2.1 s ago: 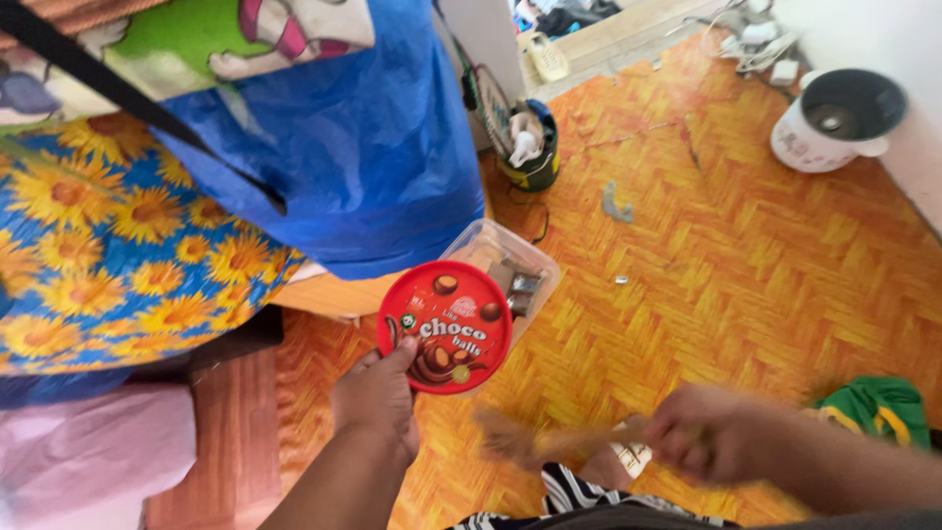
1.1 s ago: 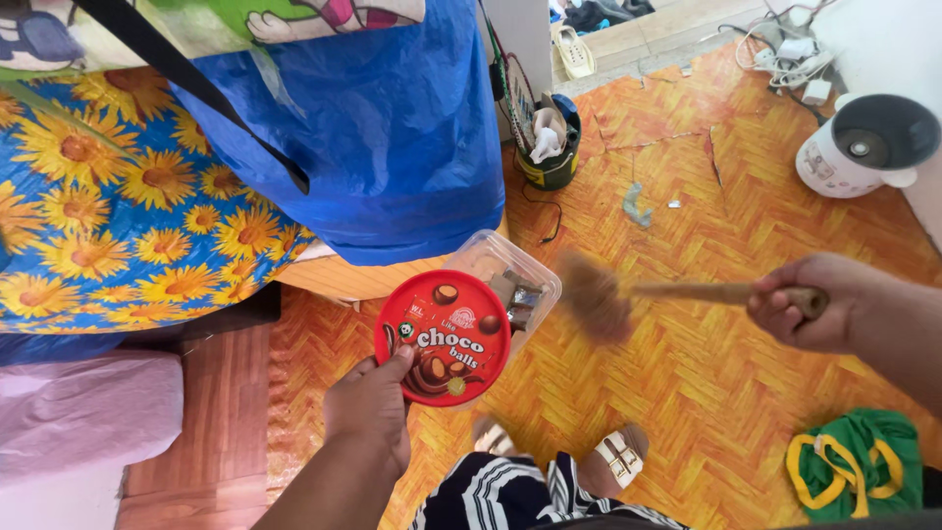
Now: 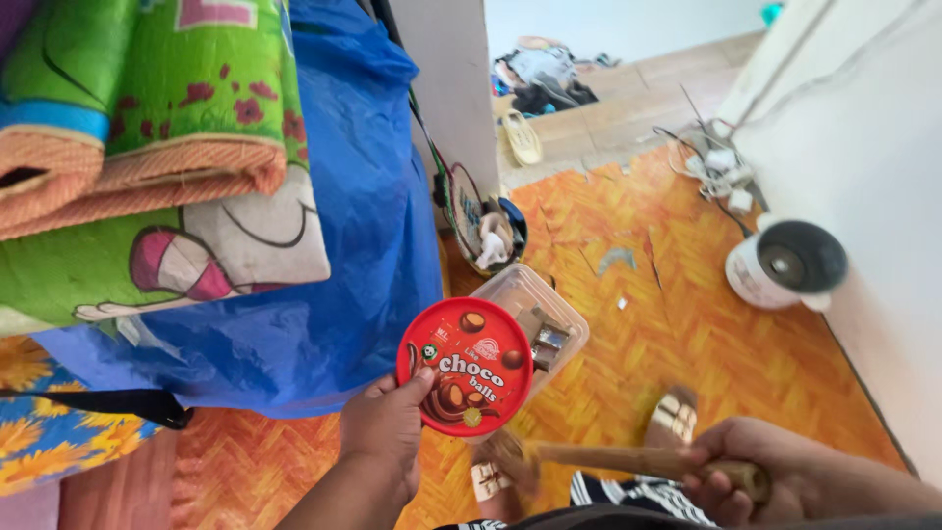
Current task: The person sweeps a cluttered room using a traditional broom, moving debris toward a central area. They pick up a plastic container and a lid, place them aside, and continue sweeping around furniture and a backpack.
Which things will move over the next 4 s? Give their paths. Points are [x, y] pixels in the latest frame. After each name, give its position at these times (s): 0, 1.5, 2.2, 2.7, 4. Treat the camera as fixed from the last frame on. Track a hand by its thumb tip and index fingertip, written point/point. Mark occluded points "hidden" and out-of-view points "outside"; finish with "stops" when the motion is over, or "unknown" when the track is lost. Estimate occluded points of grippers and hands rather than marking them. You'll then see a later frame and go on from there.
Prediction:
straw broom with bamboo handle: [596, 458] [769, 274] [728, 141] [708, 178] [606, 232]
clear plastic container with red choco balls lid: [486, 350] [633, 271] [580, 253] [514, 231] [492, 335]
small gray-blue scrap: [615, 261] [785, 92] [651, 137] stops
left hand: [427, 369]/[432, 370] [605, 303]/[598, 306] [554, 275]/[549, 278] [486, 248]/[483, 253] [481, 346]/[476, 360]
right hand: [706, 451]/[709, 468] [841, 277]/[839, 283] [788, 194]/[783, 186] [736, 214]/[743, 216] [615, 293]/[618, 293]

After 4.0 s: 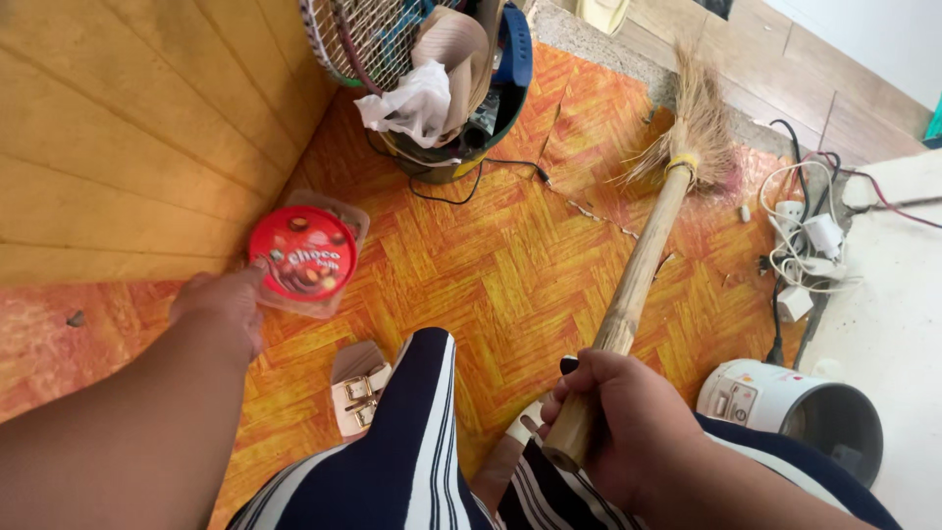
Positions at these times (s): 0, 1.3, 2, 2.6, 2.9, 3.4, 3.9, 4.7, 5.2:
clear plastic container with red choco balls lid: [306, 253] [314, 275] [314, 275] [314, 275] hidden hidden hidden hidden hidden

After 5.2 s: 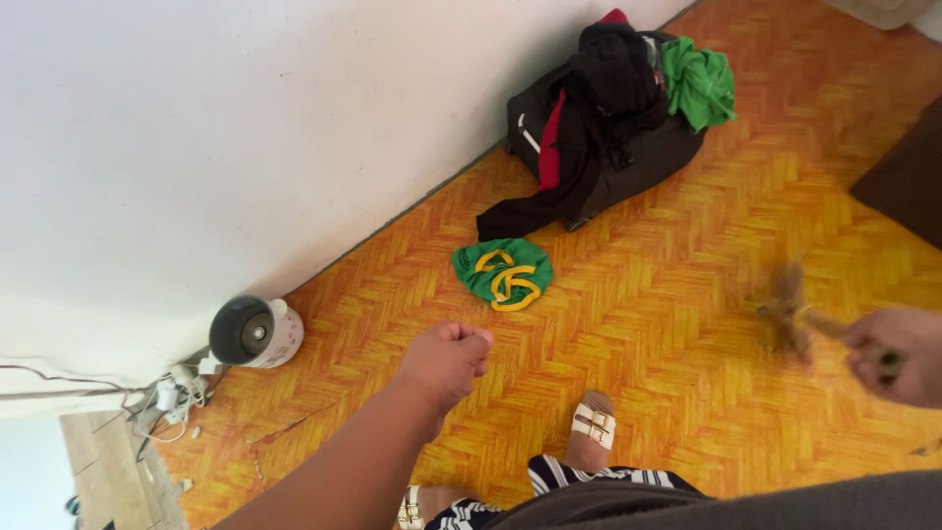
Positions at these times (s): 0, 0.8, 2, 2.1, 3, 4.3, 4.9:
straw broom with bamboo handle: [824, 325] [940, 328] [781, 188] [783, 135] outside [778, 47] [775, 70]
bundle of black, red and green clothes: [611, 103] [611, 103] [611, 103] [611, 103] [611, 103] [596, 67] [602, 88]
left hand: [487, 341]/[483, 350] [600, 289]/[595, 293] [536, 119]/[523, 133] [548, 78]/[537, 90] [648, 17]/[635, 25] [575, 8]/outside [701, 55]/[659, 50]
right hand: [846, 333]/[849, 349] outside [851, 209]/[844, 221] [840, 162]/[839, 170] [835, 38]/[863, 45] [759, 88]/[784, 96] [756, 109]/[780, 115]

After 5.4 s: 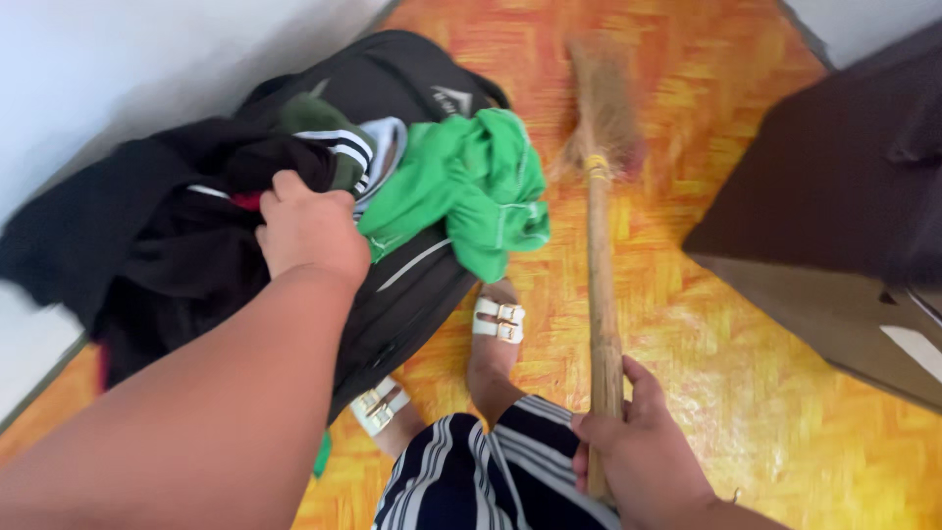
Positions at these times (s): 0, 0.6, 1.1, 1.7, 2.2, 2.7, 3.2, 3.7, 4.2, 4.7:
straw broom with bamboo handle: [601, 250] [575, 258] [442, 326] [393, 356] [417, 345] [477, 385] outside outside outside outside
bundle of black, red and green clothes: [294, 213] [172, 502] outside [233, 492] [223, 526] outside outside [180, 379] [731, 8] outside
green shirt with yellow trim: [321, 453] [321, 453] [321, 453] [275, 426] [241, 486] outside outside outside hidden hidden
left hand: [347, 231]/[346, 217] outside outside [268, 510]/[279, 482] outside outside outside unknown
right hand: [575, 414]/[623, 368] [555, 413]/[566, 397] [400, 410]/[403, 402] [370, 382]/[368, 385] [383, 383]/[384, 383] [459, 438]/[466, 436] outside outside outside outside

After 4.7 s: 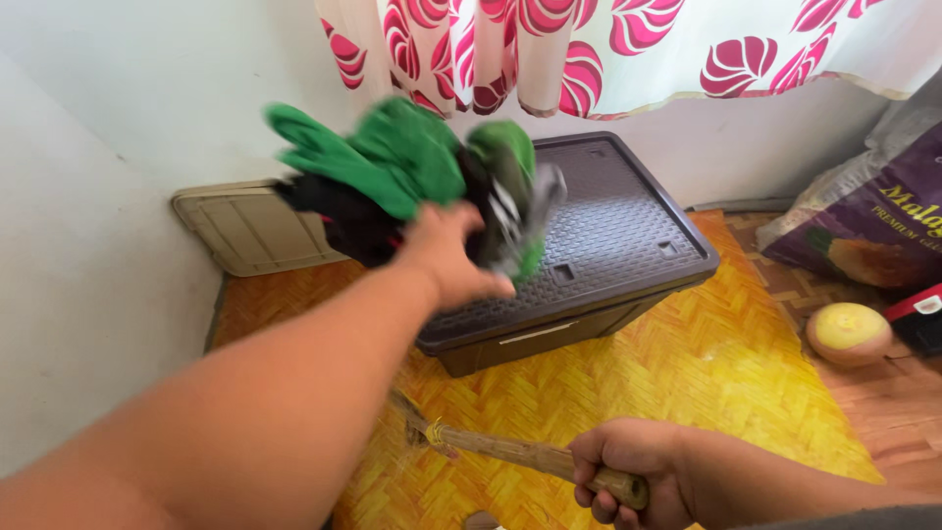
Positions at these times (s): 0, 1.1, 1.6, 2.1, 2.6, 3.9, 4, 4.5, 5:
straw broom with bamboo handle: [508, 450] [217, 442] [300, 337] [121, 354] [145, 316] [214, 279] [216, 279] [249, 282] [265, 319]
bundle of black, red and green clothes: [419, 188] [382, 229] stops
left hand: [503, 295]/[475, 222] outside outside outside outside unknown
right hand: [578, 474]/[583, 478] [271, 434]/[269, 440] [311, 330]/[315, 334] [167, 306]/[172, 313] [159, 290]/[172, 293] [226, 295]/[235, 293] [233, 290]/[242, 290] [256, 288]/[267, 284] [280, 340]/[294, 334]

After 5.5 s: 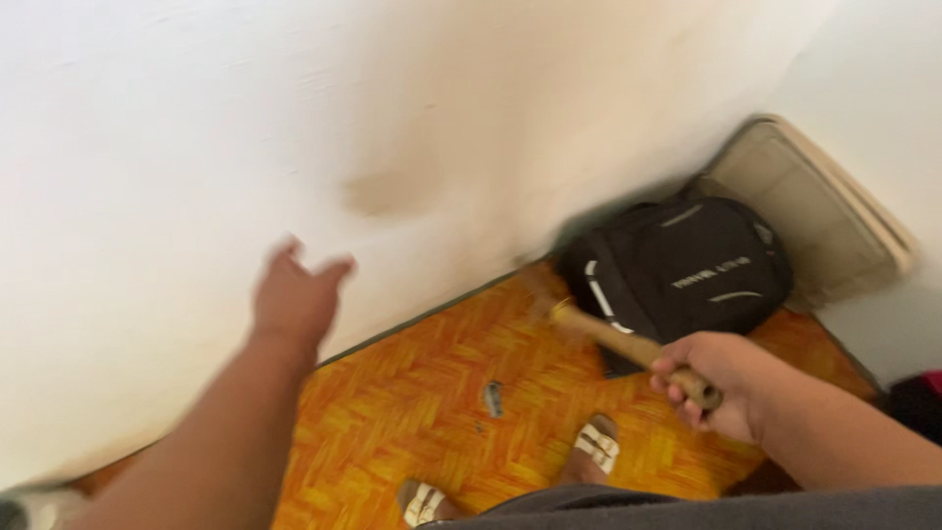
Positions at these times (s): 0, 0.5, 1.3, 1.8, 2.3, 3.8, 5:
straw broom with bamboo handle: [615, 339] [398, 438] [383, 507] [506, 356] [268, 451] [344, 273] [364, 250]
left hand: [350, 266]/[292, 246] [211, 482]/[209, 468] outside/[198, 517] outside/[214, 523] outside [414, 265]/[401, 262] [196, 288]/[192, 290]
right hand: [669, 364]/[666, 373] [426, 476]/[435, 470] outside [526, 381]/[543, 379] [362, 462]/[352, 442] [459, 256]/[439, 256] [426, 208]/[434, 212]

